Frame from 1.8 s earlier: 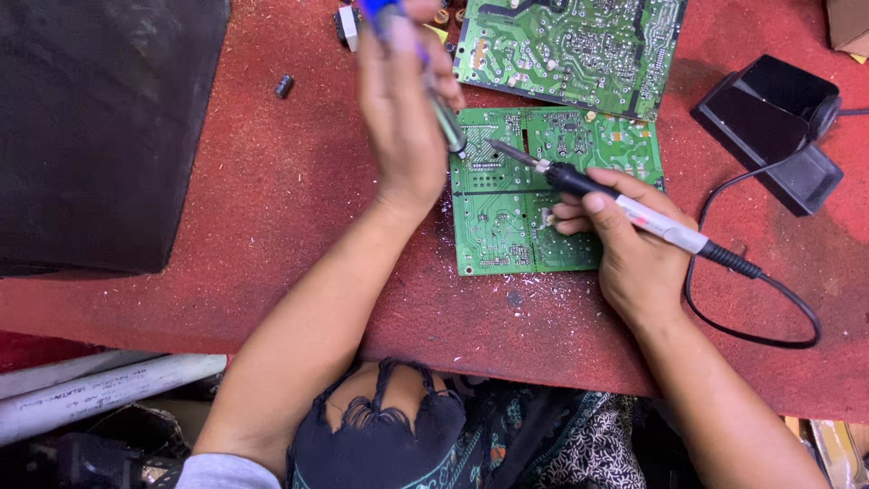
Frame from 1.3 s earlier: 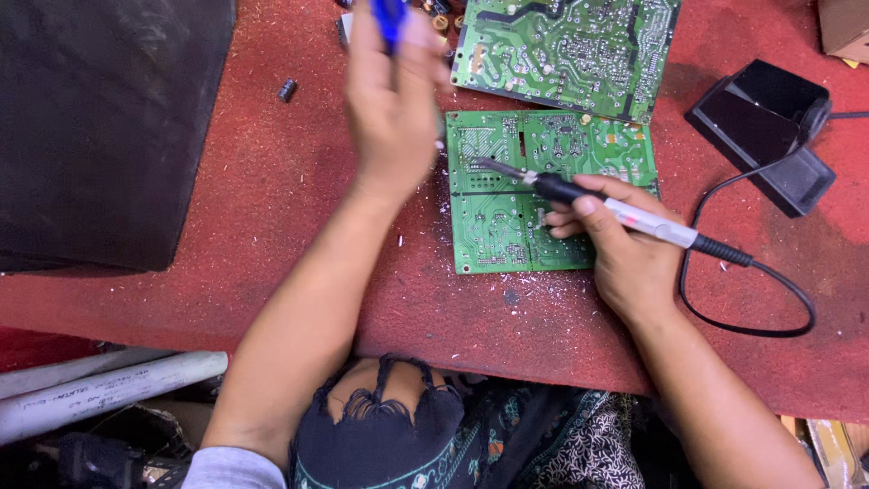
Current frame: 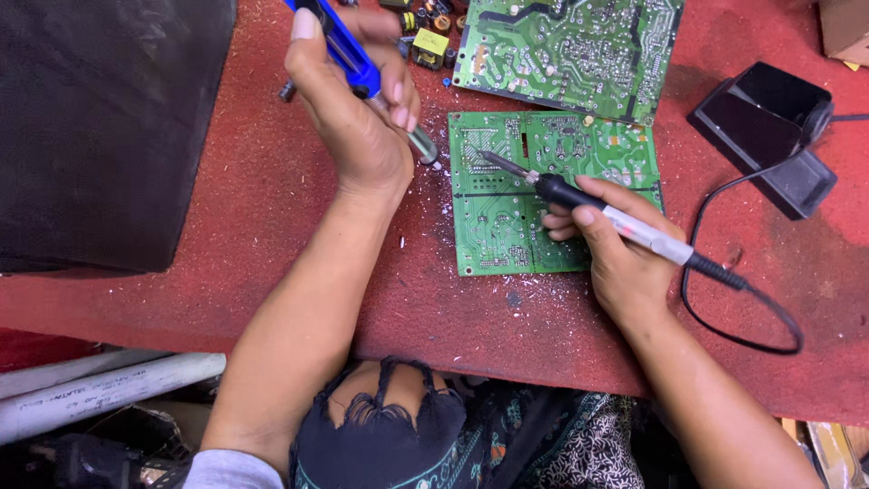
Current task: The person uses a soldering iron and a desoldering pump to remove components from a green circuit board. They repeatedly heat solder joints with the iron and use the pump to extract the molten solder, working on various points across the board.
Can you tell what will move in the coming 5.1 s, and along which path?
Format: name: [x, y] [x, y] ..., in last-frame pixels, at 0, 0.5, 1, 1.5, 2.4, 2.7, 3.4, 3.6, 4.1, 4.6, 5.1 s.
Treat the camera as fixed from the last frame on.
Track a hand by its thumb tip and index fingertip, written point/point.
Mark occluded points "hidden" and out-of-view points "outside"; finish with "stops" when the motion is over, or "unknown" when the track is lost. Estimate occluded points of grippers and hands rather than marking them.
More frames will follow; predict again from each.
soldering iron with grey and black handle: [608, 216] [600, 220] [600, 219] [595, 220] [583, 227] stops
blue and silver desoldering pump: [364, 79] [386, 30] [400, 70] [368, 66] [374, 61] [376, 62] [379, 62] [380, 63] stops
left hand: [299, 26]/[391, 34] outside [367, 25]/[429, 102] [344, 44]/[364, 13] [336, 29]/[394, 29] [339, 30]/[395, 29] [341, 32]/[399, 34] [344, 32]/[399, 34] [349, 36]/[407, 38] stops
right hand: [579, 210]/[580, 179] [571, 211]/[574, 184] [573, 212]/[572, 185] [568, 214]/[567, 187] [552, 219]/[551, 196] [554, 220]/[552, 197] [556, 219]/[554, 195] [556, 218]/[553, 196] [551, 222]/[548, 203] [556, 220]/[555, 196] [554, 220]/[554, 198]

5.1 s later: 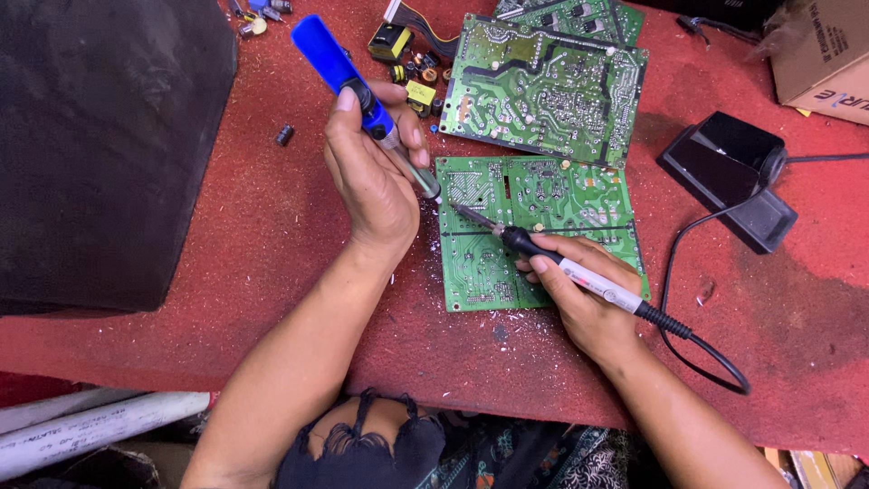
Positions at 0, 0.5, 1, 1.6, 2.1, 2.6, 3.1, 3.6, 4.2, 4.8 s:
left hand: [343, 100]/[398, 99] [345, 102]/[401, 101] [346, 103]/[404, 103] [347, 106]/[404, 105] [339, 104]/[397, 103] [326, 99]/[388, 97] [332, 99]/[391, 100] stops

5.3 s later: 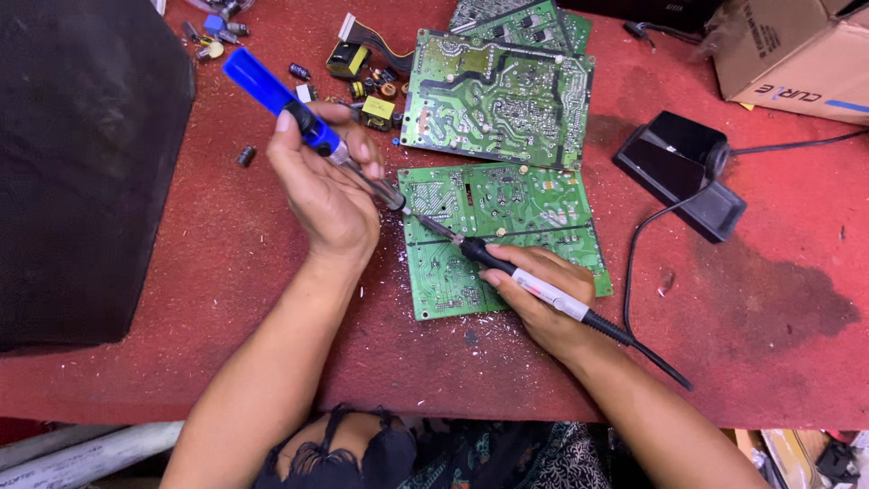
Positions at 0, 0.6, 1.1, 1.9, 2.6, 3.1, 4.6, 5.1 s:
soldering iron with grey and black handle: [519, 276] [516, 274] [527, 269] stops
blue and silver desoldering pump: [323, 139] [326, 138] [335, 143] [363, 150] [405, 137] [382, 144] [333, 138] [329, 147]
left hand: [282, 119]/[344, 111] [285, 121]/[345, 112] [296, 123]/[356, 117] [337, 135]/[394, 131] [409, 152]/[442, 142] [371, 135]/[417, 151] [322, 114]/[329, 87] [302, 118]/[350, 105]
right hand: [488, 269]/[488, 250] [486, 269]/[486, 251] [495, 261]/[498, 243] [496, 258]/[499, 240] [495, 257]/[499, 238] [495, 259]/[498, 240] [510, 261]/[506, 236] [495, 265]/[498, 244]

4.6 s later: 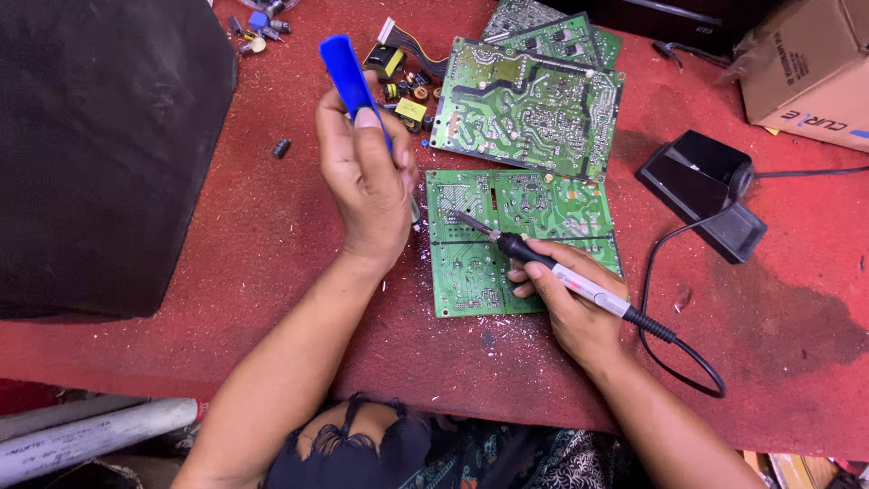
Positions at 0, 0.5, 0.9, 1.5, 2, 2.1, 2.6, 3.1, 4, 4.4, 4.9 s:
soldering iron with grey and black handle: [558, 270] [554, 274] [551, 273] [546, 275] [542, 275] [544, 275] [542, 276] [543, 278] [543, 278] [570, 265] [577, 261]
blue and silver desoldering pump: [376, 136] [370, 144] [368, 146] [362, 145] [362, 141] [364, 141] [365, 142] [368, 143] [370, 144] [385, 146] [433, 134]
left hand: [368, 113]/[376, 87] [348, 115]/[393, 105] [347, 115]/[392, 109] [333, 118]/[390, 108] [336, 114]/[388, 104] [336, 117]/[390, 107] [338, 117]/[392, 108] [346, 118]/[399, 109] [344, 121]/[395, 110] [368, 127]/[413, 118] [447, 146]/[465, 126]
right hand: [533, 267]/[530, 243] [518, 270]/[522, 250] [517, 270]/[519, 252] [513, 269]/[517, 249] [512, 270]/[516, 248] [514, 269]/[516, 249] [512, 272]/[515, 250] [513, 270]/[516, 250] [513, 273]/[516, 251] [538, 260]/[536, 238] [548, 252]/[546, 232]

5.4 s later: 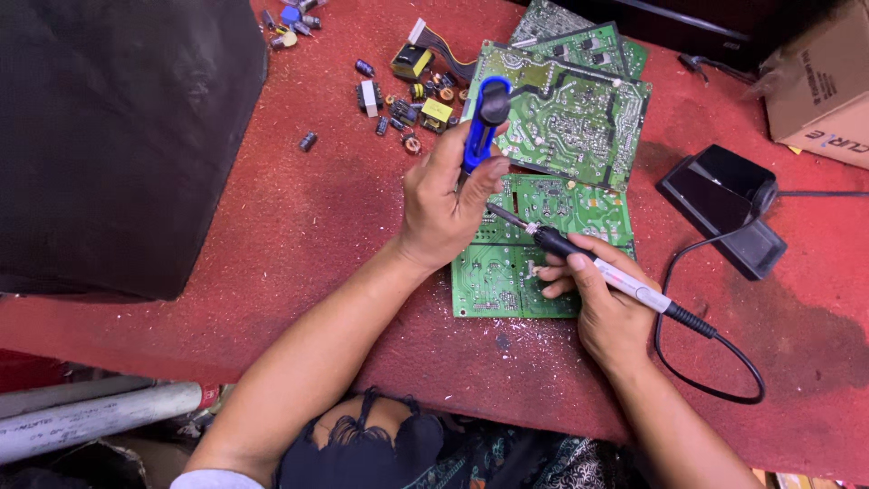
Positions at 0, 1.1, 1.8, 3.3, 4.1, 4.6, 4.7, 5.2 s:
soldering iron with grey and black handle: [599, 266] [604, 265] [648, 249] [706, 220] [716, 238] [762, 239] [720, 232] [655, 241]
blue and silver desoldering pump: [478, 144] [390, 129] [383, 102] [410, 103] [415, 112] [420, 117] [422, 113] [419, 121]
green circuit board with black cross lines: [543, 246] [543, 246] [543, 246] [543, 246] [532, 250] [534, 251] [538, 249] [525, 251]
left hand: [500, 164]/[494, 132] [366, 101]/[387, 71] [390, 93]/[380, 54] [397, 90]/[420, 73] [404, 89]/[431, 84] [406, 99]/[426, 89] [407, 101]/[426, 83] [417, 114]/[416, 82]
right hand: [570, 258]/[571, 237] [579, 255]/[576, 237] [633, 234]/[624, 225] [696, 194]/[679, 188] [699, 215]/[690, 205] [748, 206]/[726, 215] [700, 210]/[697, 210] [632, 225]/[629, 218]

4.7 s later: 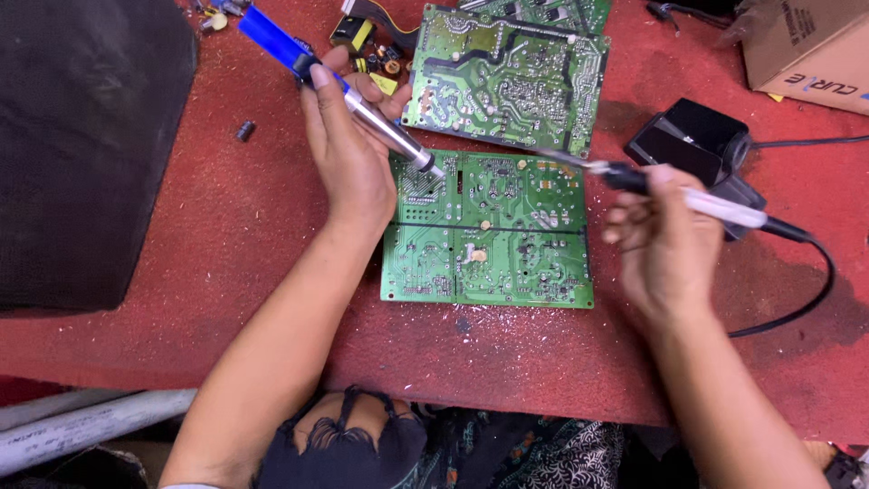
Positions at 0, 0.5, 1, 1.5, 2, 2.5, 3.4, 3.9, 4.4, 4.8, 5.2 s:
soldering iron with grey and black handle: [679, 194] [613, 209] [604, 211] [624, 207] [632, 178] [562, 190] [521, 195] [521, 197] [512, 203] stops
blue and silver desoldering pump: [342, 91] [344, 100] [287, 84] [293, 80] [327, 99] [283, 95] [294, 98] [293, 94] [290, 90] [295, 91] [303, 87]
left hand: [319, 79]/[345, 57] [335, 92]/[336, 58] [278, 73]/[269, 41] [292, 64]/[277, 31] [350, 70]/[354, 79] [268, 55]/[280, 46] [297, 60]/[302, 47] [301, 62]/[307, 48] [244, 72]/[305, 51] [233, 64]/[323, 62] [245, 62]/[332, 58]
right hand: [657, 172]/[655, 172] [588, 194]/[586, 187] [583, 204]/[585, 182] [601, 198]/[606, 176] [606, 159]/[605, 159] [535, 171]/[528, 168] [491, 181]/[491, 171] [493, 182]/[490, 173] [482, 192]/[483, 179] stops

